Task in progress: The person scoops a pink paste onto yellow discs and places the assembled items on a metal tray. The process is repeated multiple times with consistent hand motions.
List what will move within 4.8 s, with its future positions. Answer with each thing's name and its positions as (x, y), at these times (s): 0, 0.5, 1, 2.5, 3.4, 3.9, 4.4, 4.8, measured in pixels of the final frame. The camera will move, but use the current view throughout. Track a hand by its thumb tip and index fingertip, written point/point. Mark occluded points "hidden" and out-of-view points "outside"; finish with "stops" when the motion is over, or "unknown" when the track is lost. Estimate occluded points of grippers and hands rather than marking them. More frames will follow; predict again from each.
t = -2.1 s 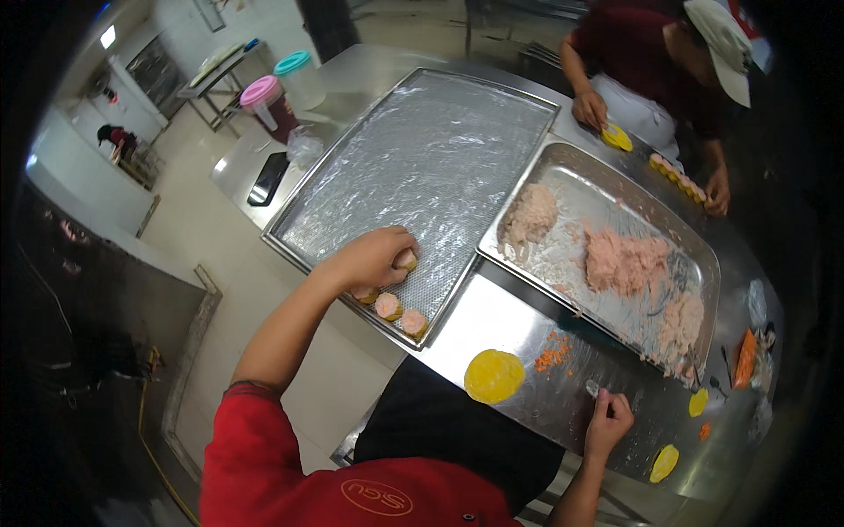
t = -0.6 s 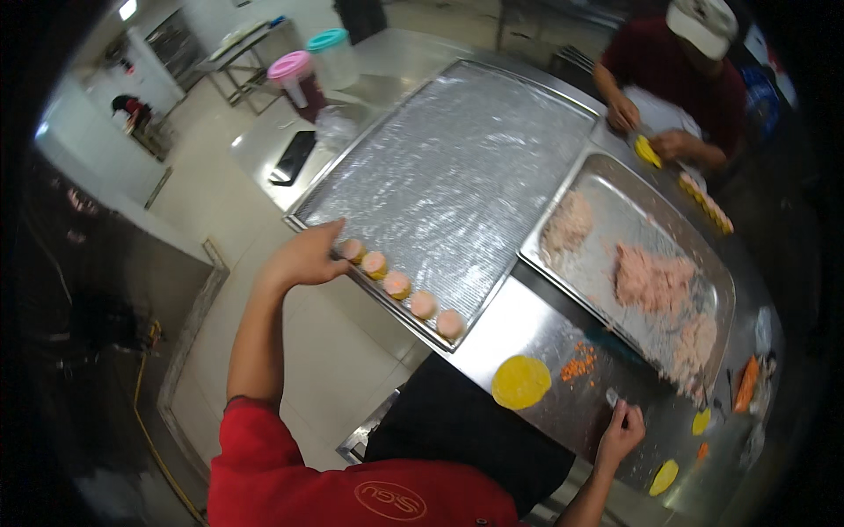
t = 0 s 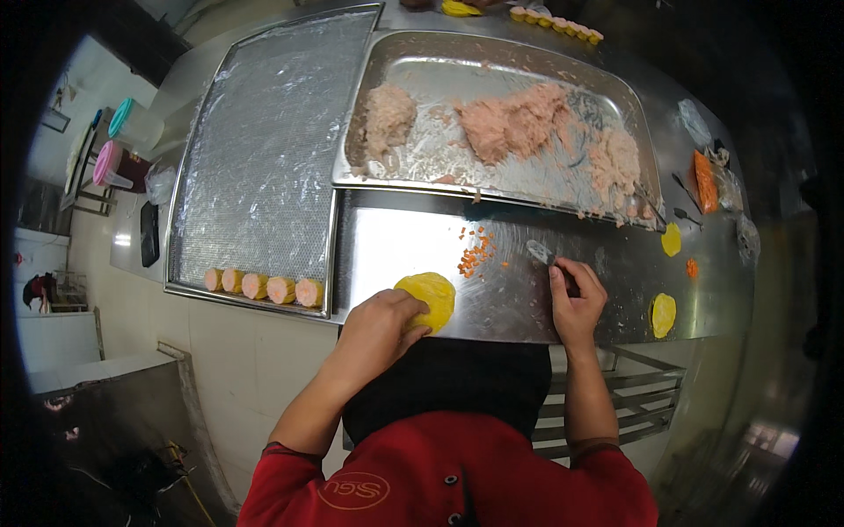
small metal spatula: (543, 254) (547, 262) (533, 153) (528, 169) (452, 277) (451, 324) (492, 315) (454, 325)
round yellow dumpling wrapper: (426, 302) (427, 300) (411, 276) (402, 297) (428, 265) (429, 328) (418, 311) (431, 324)
left hand: (423, 329)/(422, 311) (427, 323)/(425, 315) (407, 289)/(402, 281) (427, 302)/(421, 294) (416, 279)/(428, 242) (456, 343)/(457, 317) (448, 319)/(433, 297) (457, 333)/(447, 304)
right hand: (554, 270)/(557, 259) (557, 269)/(560, 258) (564, 173)/(556, 154) (539, 173)/(532, 168) (468, 298)/(461, 281) (494, 334)/(460, 314) (524, 324)/(512, 304) (480, 334)/(476, 319)

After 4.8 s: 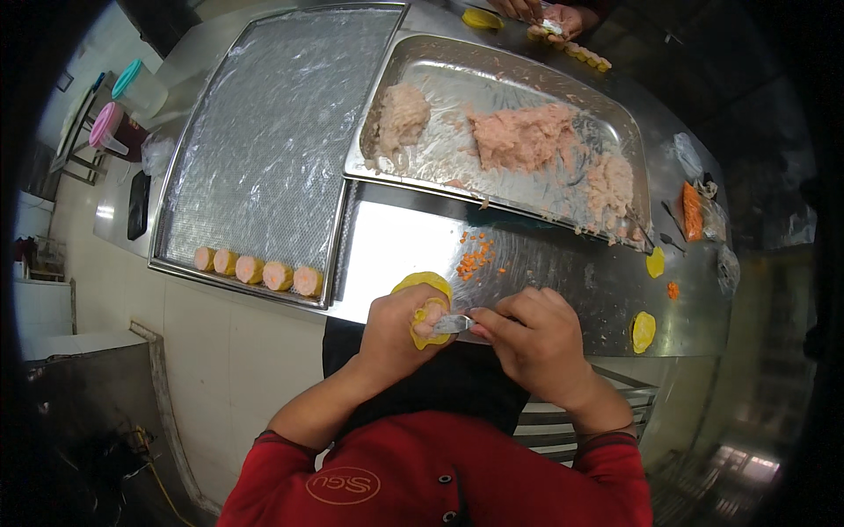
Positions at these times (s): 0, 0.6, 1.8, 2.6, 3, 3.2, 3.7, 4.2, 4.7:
small metal spatula: (455, 324) (469, 316) (454, 321) (442, 338) (468, 331) (440, 337) (451, 337) (475, 341) (443, 345)
round yellow dumpling wrapper: (430, 323) (432, 328) (432, 334) (438, 344) (432, 338) (430, 346) (431, 343) (429, 340) (430, 351)
left hand: (453, 333)/(447, 304) (466, 334)/(455, 316) (459, 337)/(450, 324) (458, 347)/(451, 334) (466, 351)/(455, 328) (454, 351)/(446, 337) (459, 347)/(447, 333) (457, 353)/(450, 335) (460, 351)/(441, 349)
right hand: (479, 335)/(478, 320) (479, 310)/(499, 315) (471, 315)/(481, 316) (462, 326)/(478, 325) (479, 322)/(489, 325) (455, 326)/(470, 327) (459, 323)/(471, 318) (483, 331)/(500, 324) (461, 328)/(481, 325)

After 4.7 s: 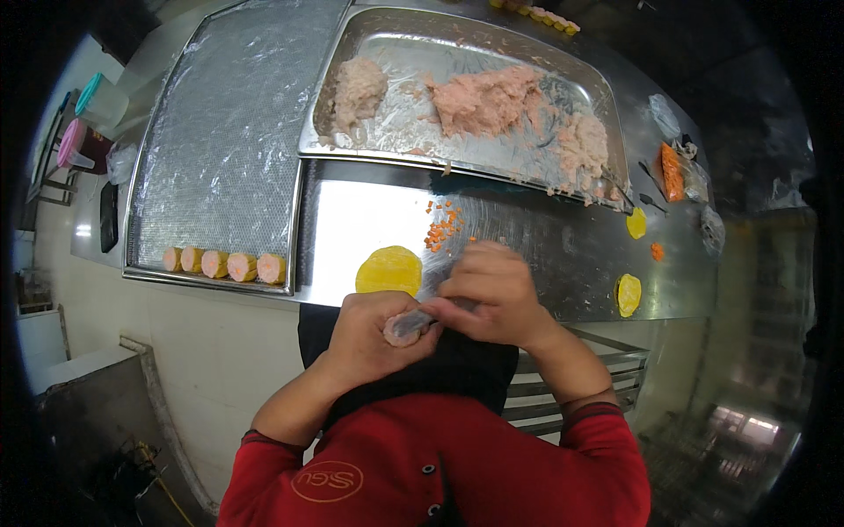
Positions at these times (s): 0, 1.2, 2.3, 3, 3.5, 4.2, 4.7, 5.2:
small metal spatula: (414, 321) (416, 316) (397, 108) (382, 128) (397, 202) (435, 299) (415, 301) (437, 309)
round yellow dumpling wrapper: (402, 329) (407, 325) (385, 300) (386, 296) (373, 273) (397, 300) (392, 312) (398, 313)
left hand: (434, 327)/(413, 326) (433, 321)/(417, 312) (420, 304)/(399, 290) (415, 295)/(396, 291) (412, 281)/(392, 265) (427, 307)/(414, 294) (427, 308)/(413, 296) (433, 321)/(418, 309)
right hand: (431, 302)/(452, 297) (433, 302)/(451, 296) (420, 110)/(413, 104) (412, 132)/(401, 126) (429, 199)/(409, 190) (473, 290)/(445, 279) (465, 289)/(435, 280) (449, 302)/(451, 294)

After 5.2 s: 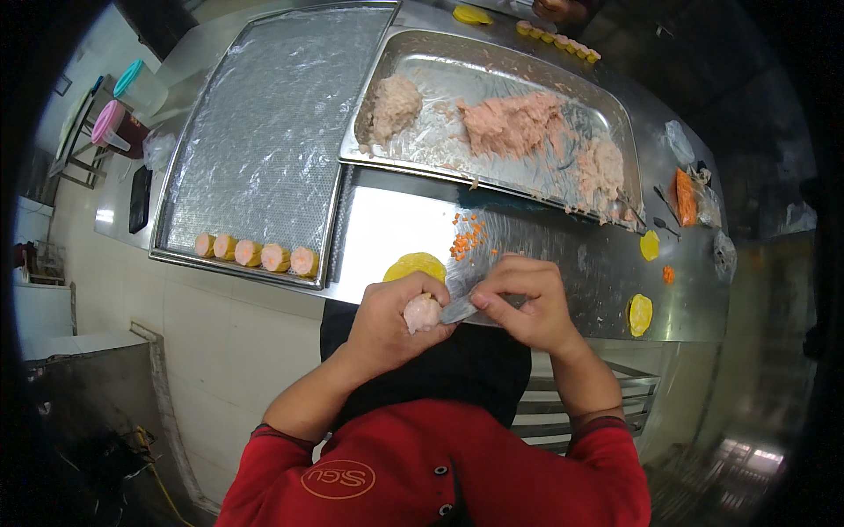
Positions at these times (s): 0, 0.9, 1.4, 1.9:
small metal spatula: (459, 310) (466, 297) (443, 304) (443, 326)
round yellow dumpling wrapper: (422, 312) (427, 305) (417, 325) (426, 329)
right hand: (471, 304)/(473, 297) (477, 286)/(482, 289) (465, 297)/(470, 293) (457, 313)/(469, 304)

